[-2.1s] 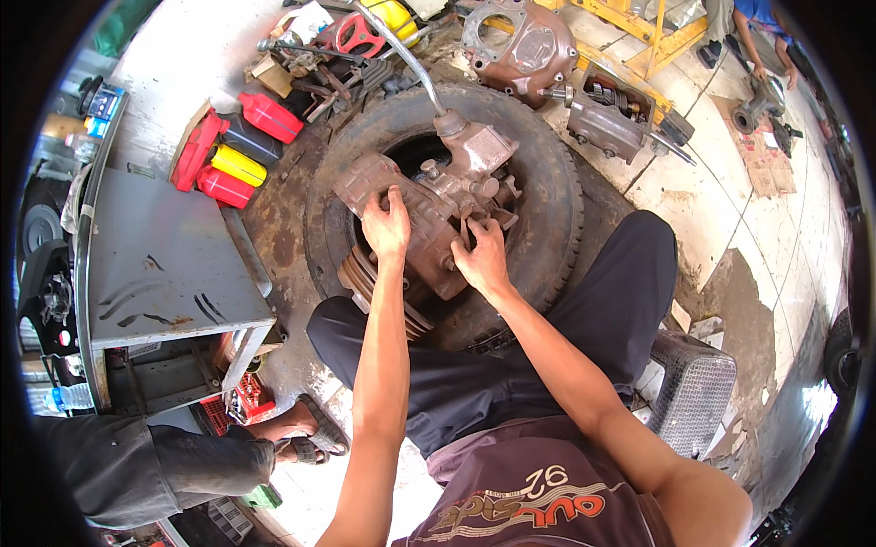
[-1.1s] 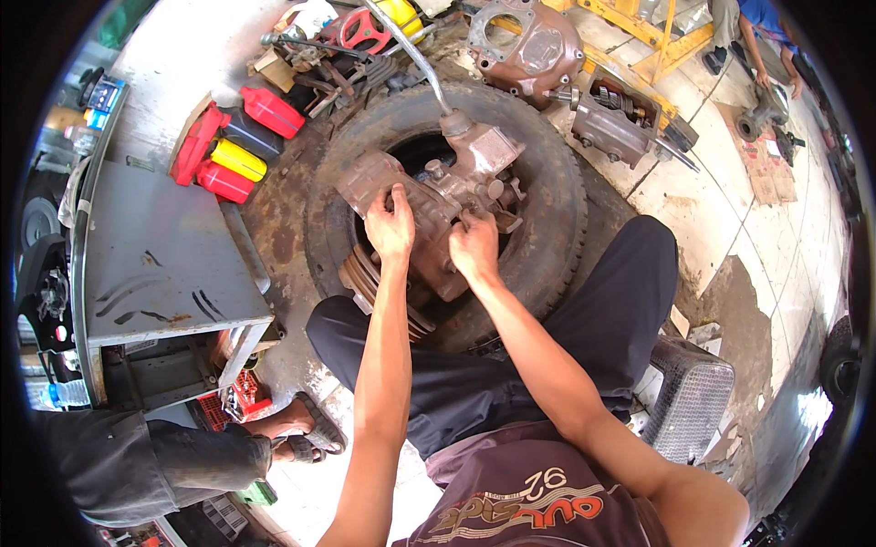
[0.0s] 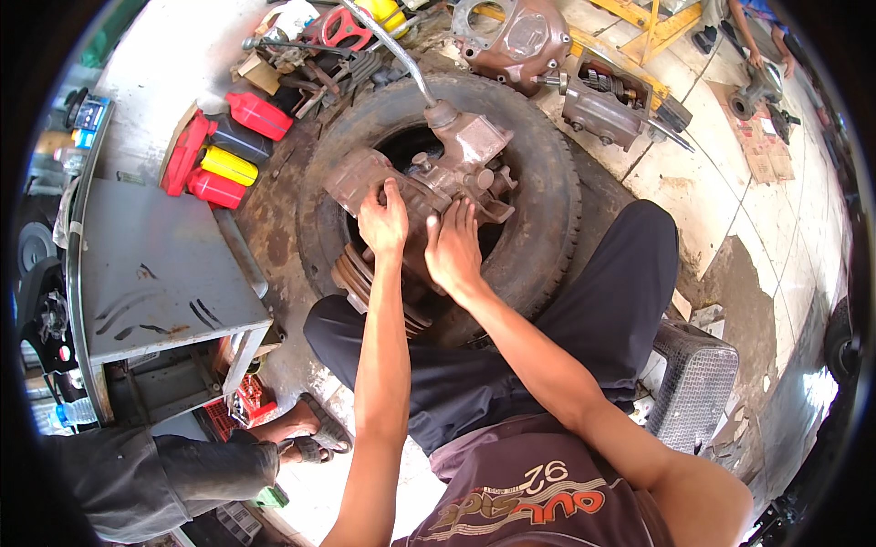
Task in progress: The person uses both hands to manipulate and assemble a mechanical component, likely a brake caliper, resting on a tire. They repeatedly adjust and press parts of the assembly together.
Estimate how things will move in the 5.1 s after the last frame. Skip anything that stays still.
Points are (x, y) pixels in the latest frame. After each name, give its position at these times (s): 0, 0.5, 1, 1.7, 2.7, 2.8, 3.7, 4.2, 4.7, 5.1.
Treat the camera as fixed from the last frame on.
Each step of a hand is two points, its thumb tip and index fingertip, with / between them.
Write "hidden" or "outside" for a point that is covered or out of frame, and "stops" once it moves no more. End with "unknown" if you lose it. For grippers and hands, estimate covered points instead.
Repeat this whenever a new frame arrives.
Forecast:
brown metal linkage bracket: (463, 205) (462, 209) (464, 211) (494, 226) (493, 211) (484, 189) (484, 243) (493, 233) (457, 226) (437, 219)
right hand: (435, 221)/(459, 205) (437, 223)/(459, 204) (434, 224)/(458, 205) (495, 220)/(498, 216) (500, 226)/(485, 211) (494, 213)/(479, 185) (495, 238)/(486, 227) (502, 217)/(479, 215) (465, 218)/(464, 211) (450, 211)/(458, 200)

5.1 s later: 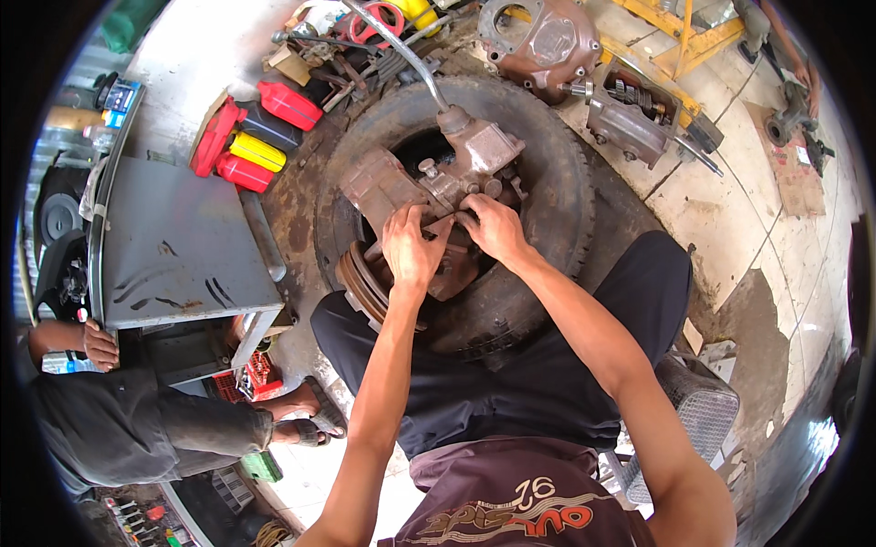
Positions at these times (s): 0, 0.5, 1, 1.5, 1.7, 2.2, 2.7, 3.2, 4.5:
brown metal linkage bracket: (443, 223) (446, 222) (454, 219) (463, 216) (462, 215) (463, 219) (463, 218) (467, 220) (468, 223)
left hand: (447, 220)/(426, 209) (452, 219)/(429, 203) (454, 220)/(420, 198) (454, 218)/(419, 192) (452, 221)/(416, 192) (456, 216)/(414, 182) (458, 213)/(410, 179) (458, 211)/(403, 178) (461, 209)/(396, 175)
right hand: (458, 215)/(467, 205) (465, 216)/(478, 207) (466, 219)/(477, 205) (475, 209)/(480, 204) (475, 207)/(480, 203) (475, 207)/(481, 204) (474, 203)/(483, 202) (478, 198)/(488, 198) (480, 195)/(489, 198)

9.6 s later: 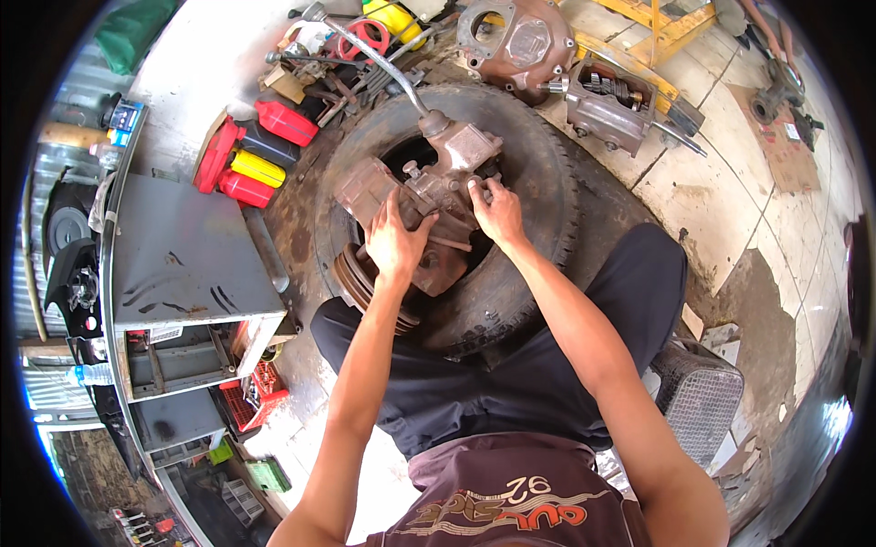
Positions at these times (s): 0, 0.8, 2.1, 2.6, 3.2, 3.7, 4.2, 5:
brown metal linkage bracket: (454, 234) (452, 233) (436, 243) (446, 208) (451, 206) (454, 209) (447, 220) (450, 216)
left hand: (437, 217)/(398, 185) (434, 213)/(415, 187) (439, 242)/(425, 231) (437, 210)/(408, 184) (448, 206)/(400, 179) (446, 205)/(387, 171) (439, 215)/(382, 183) (441, 211)/(386, 177)
right hand: (469, 183)/(480, 192) (460, 220)/(466, 211) (450, 240)/(457, 229) (469, 209)/(477, 191) (469, 214)/(476, 200) stops

